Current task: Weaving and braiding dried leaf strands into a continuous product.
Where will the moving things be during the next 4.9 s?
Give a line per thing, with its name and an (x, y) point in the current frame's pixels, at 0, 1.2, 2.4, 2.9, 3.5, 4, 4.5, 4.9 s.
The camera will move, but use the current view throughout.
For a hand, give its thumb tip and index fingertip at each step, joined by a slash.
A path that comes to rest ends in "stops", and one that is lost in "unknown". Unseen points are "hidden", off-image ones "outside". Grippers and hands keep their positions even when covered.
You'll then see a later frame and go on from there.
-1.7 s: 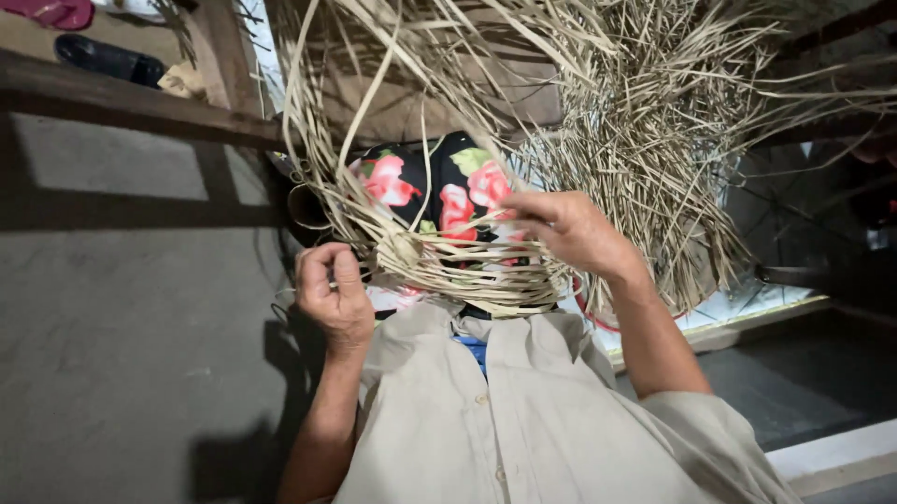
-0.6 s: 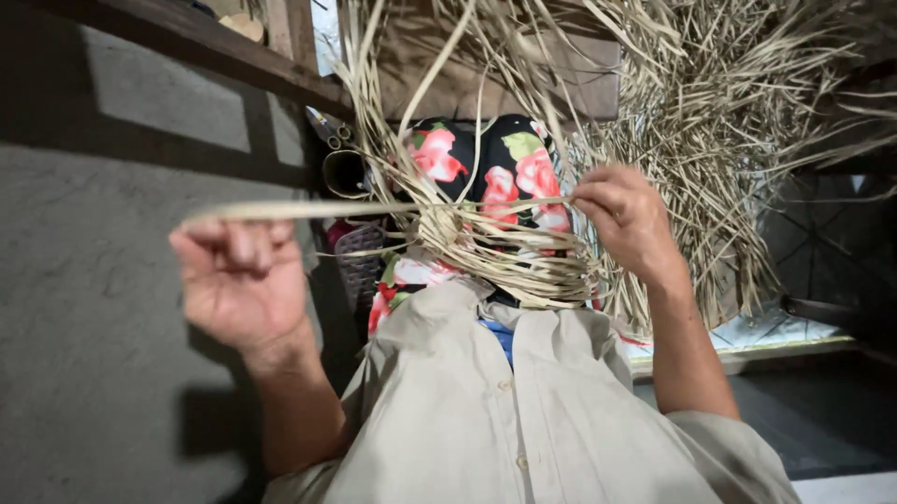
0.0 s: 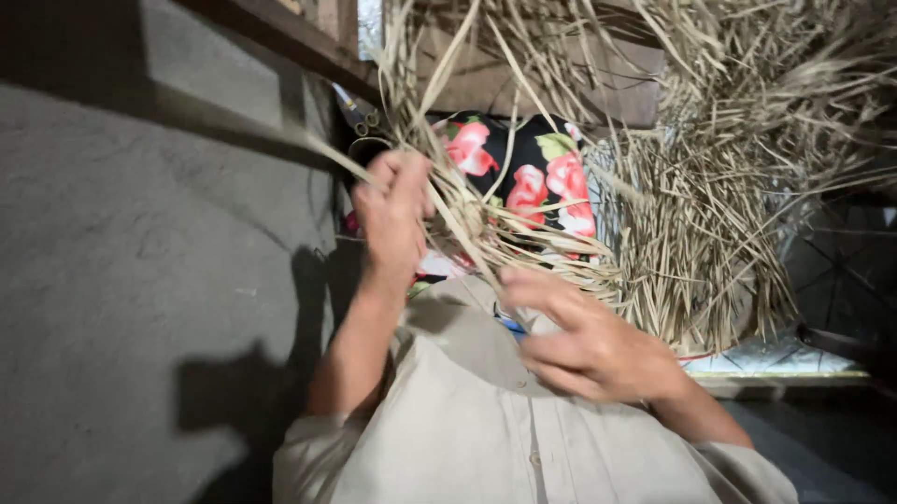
partly woven bundle of dried leaf strands: (460, 217) (460, 217) (460, 217) (470, 224) (463, 229) (449, 227) stops
single long dried leaf strand: (448, 221) (522, 238) (536, 172) (518, 156) (512, 158) hidden hidden hidden
left hand: (425, 160)/(426, 179) (329, 109)/(320, 113) (445, 234)/(452, 244) (454, 210)/(453, 210) (439, 216)/(437, 224) (437, 219)/(440, 221) stops
right hand: (526, 359)/(524, 350) (745, 372)/(722, 371) (633, 125)/(637, 125) (481, 237)/(485, 235) (485, 225)/(463, 217) (443, 211)/(433, 205) (437, 216)/(438, 214) (451, 225)/(450, 220)

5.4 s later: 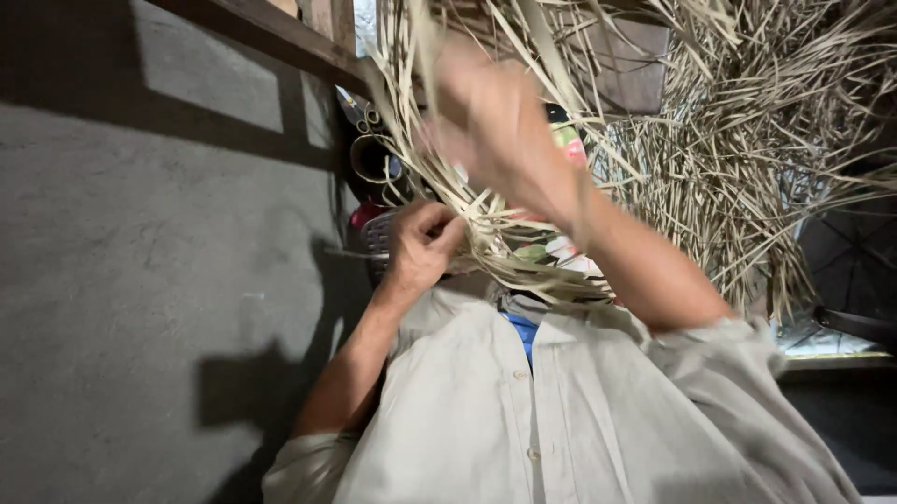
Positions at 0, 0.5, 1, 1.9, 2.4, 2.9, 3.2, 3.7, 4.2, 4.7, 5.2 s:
partly woven bundle of dried leaf strands: (474, 224) (468, 223) (466, 237) (463, 266) (474, 255) (464, 265) (450, 271) (463, 234) (472, 163) (466, 172) (474, 189)
left hand: (458, 219)/(446, 230) (446, 207)/(445, 226) (453, 233)/(444, 245) (456, 242)/(447, 252) (357, 222)/(354, 234) (490, 213)/(497, 180) (435, 182)/(465, 179) (471, 172)/(499, 148) outside (449, 145)/(450, 153) (465, 152)/(444, 167)
right hand: (458, 59)/(432, 96) (484, 252)/(482, 262) (485, 231)/(504, 222) (467, 335)/(491, 269) (524, 248)/(515, 213) (522, 256)/(501, 232) (523, 335)/(533, 257) (504, 314)/(499, 314) (482, 250)/(499, 268) (477, 262)/(480, 274) (478, 272)/(477, 285)

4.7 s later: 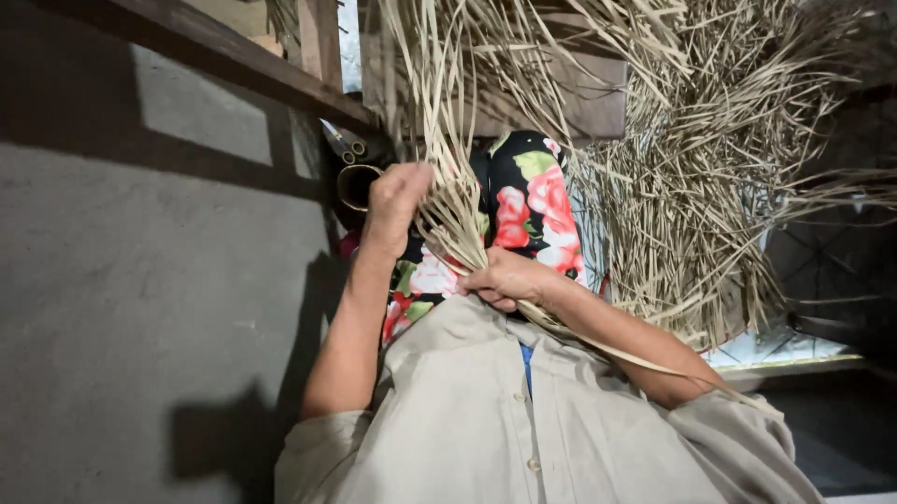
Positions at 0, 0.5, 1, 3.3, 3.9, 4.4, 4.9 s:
partly woven bundle of dried leaf strands: (448, 203) (455, 218) (460, 211) (469, 201) (463, 208) stops
single long dried leaf strand: hidden hidden hidden hidden (492, 257) (555, 123) (470, 263)
left hand: (432, 179)/(433, 186) (447, 185)/(428, 199) (463, 183)/(437, 201) (529, 264)/(517, 230) (447, 292)/(446, 308) (411, 259)/(454, 234) (411, 141)/(425, 150)
right hand: (463, 287)/(467, 298) (464, 296)/(464, 309) (481, 299)/(485, 300) (530, 253)/(517, 242) (542, 229)/(531, 227) (676, 187)/(669, 184) (555, 326)/(543, 323)

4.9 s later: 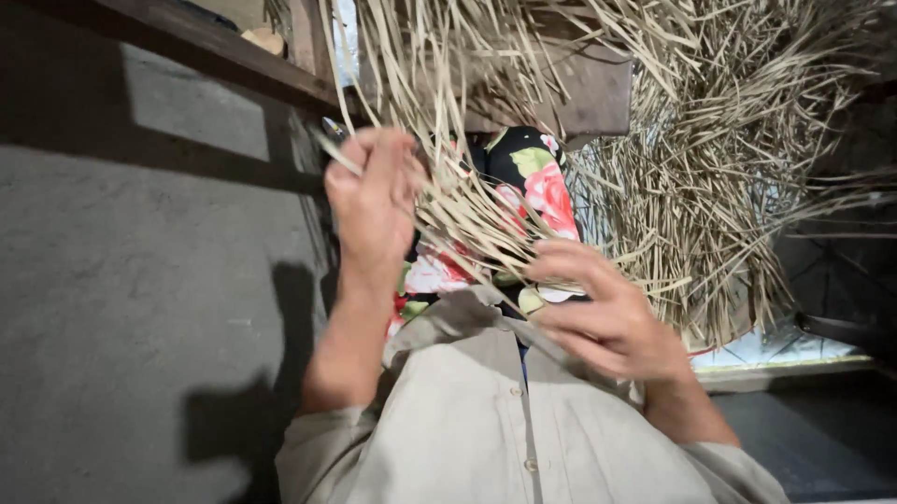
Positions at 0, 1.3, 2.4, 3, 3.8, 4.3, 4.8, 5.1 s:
partly woven bundle of dried leaf strands: (451, 207) (451, 207) (451, 207) (448, 208) (427, 206) (420, 205) (424, 206) (427, 206)
single long dried leaf strand: (462, 263) (518, 212) (506, 159) (500, 151) (482, 118) (471, 98) stops
left hand: (404, 138)/(418, 146) (487, 212)/(517, 180) (396, 227)/(394, 231) (433, 199)/(430, 184) (425, 197)/(425, 191) (413, 196)/(416, 197) (424, 192)/(423, 191) (428, 188)/(425, 190)
right hand: (547, 329)/(535, 325) (522, 228)/(523, 240) (605, 98)/(601, 119) (460, 238)/(462, 228) (430, 195)/(420, 188) (407, 202)/(396, 188) (424, 198)/(417, 193) (426, 207)/(423, 206)

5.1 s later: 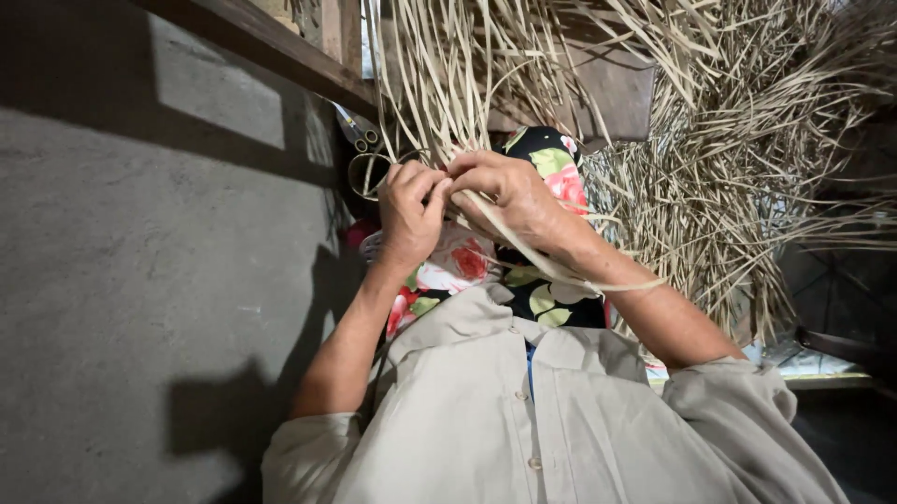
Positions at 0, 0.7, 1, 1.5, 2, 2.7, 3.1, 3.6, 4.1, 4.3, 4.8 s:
partly woven bundle of dried leaf strands: (455, 196) (461, 195) (462, 194) (466, 192) (463, 192) (460, 189) (472, 189) (470, 194) (476, 188) (472, 190) (470, 192)
single long dried leaf strand: (498, 87) (520, 109) (525, 103) (531, 107) (542, 104) (527, 106) (531, 101) (546, 115) (550, 101) (555, 109) (540, 105)
left hand: (451, 180)/(447, 182) (446, 172)/(447, 177) (451, 176)/(451, 178) (454, 179)/(449, 185) (453, 182)/(450, 190) (459, 175)/(453, 180) (460, 173)/(453, 184) (465, 177)/(459, 187) (470, 188)/(457, 193) (472, 185)/(465, 189) (458, 181)/(450, 192)
right hand: (451, 198)/(448, 197) (469, 209)/(468, 204) (475, 180)/(462, 175) (484, 174)/(501, 169) (472, 176)/(477, 177) (458, 214)/(478, 205) (485, 210)/(493, 209) (486, 201)/(486, 203) (490, 186)/(495, 175) (482, 176)/(493, 175) (464, 182)/(473, 176)

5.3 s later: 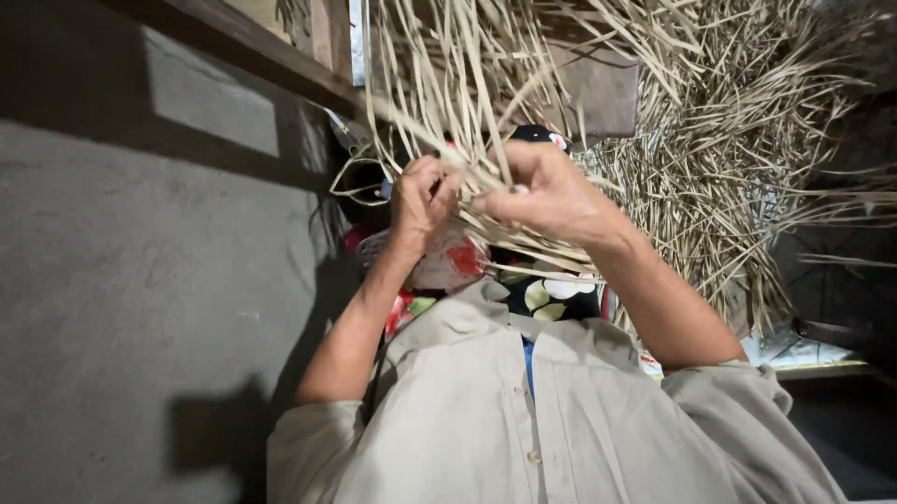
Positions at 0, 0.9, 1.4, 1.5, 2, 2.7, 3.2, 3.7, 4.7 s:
single long dried leaf strand: (513, 105) (550, 117) (552, 118) (543, 113) (532, 118) (518, 126) (520, 130) hidden hidden
left hand: (453, 182)/(441, 196) (472, 194)/(468, 193) (465, 194)/(462, 197) (461, 196)/(451, 208) (458, 193)/(456, 202) (468, 198)/(460, 202) (471, 189)/(466, 196) (476, 184)/(470, 195) (461, 207)/(468, 199)
right hand: (473, 221)/(476, 204) (476, 189)/(481, 178) (491, 185)/(505, 176) (482, 188)/(495, 180) (476, 204)/(477, 192) (455, 231)/(458, 210) (481, 217)/(491, 213) (503, 173)/(503, 173) (617, 213)/(652, 156)

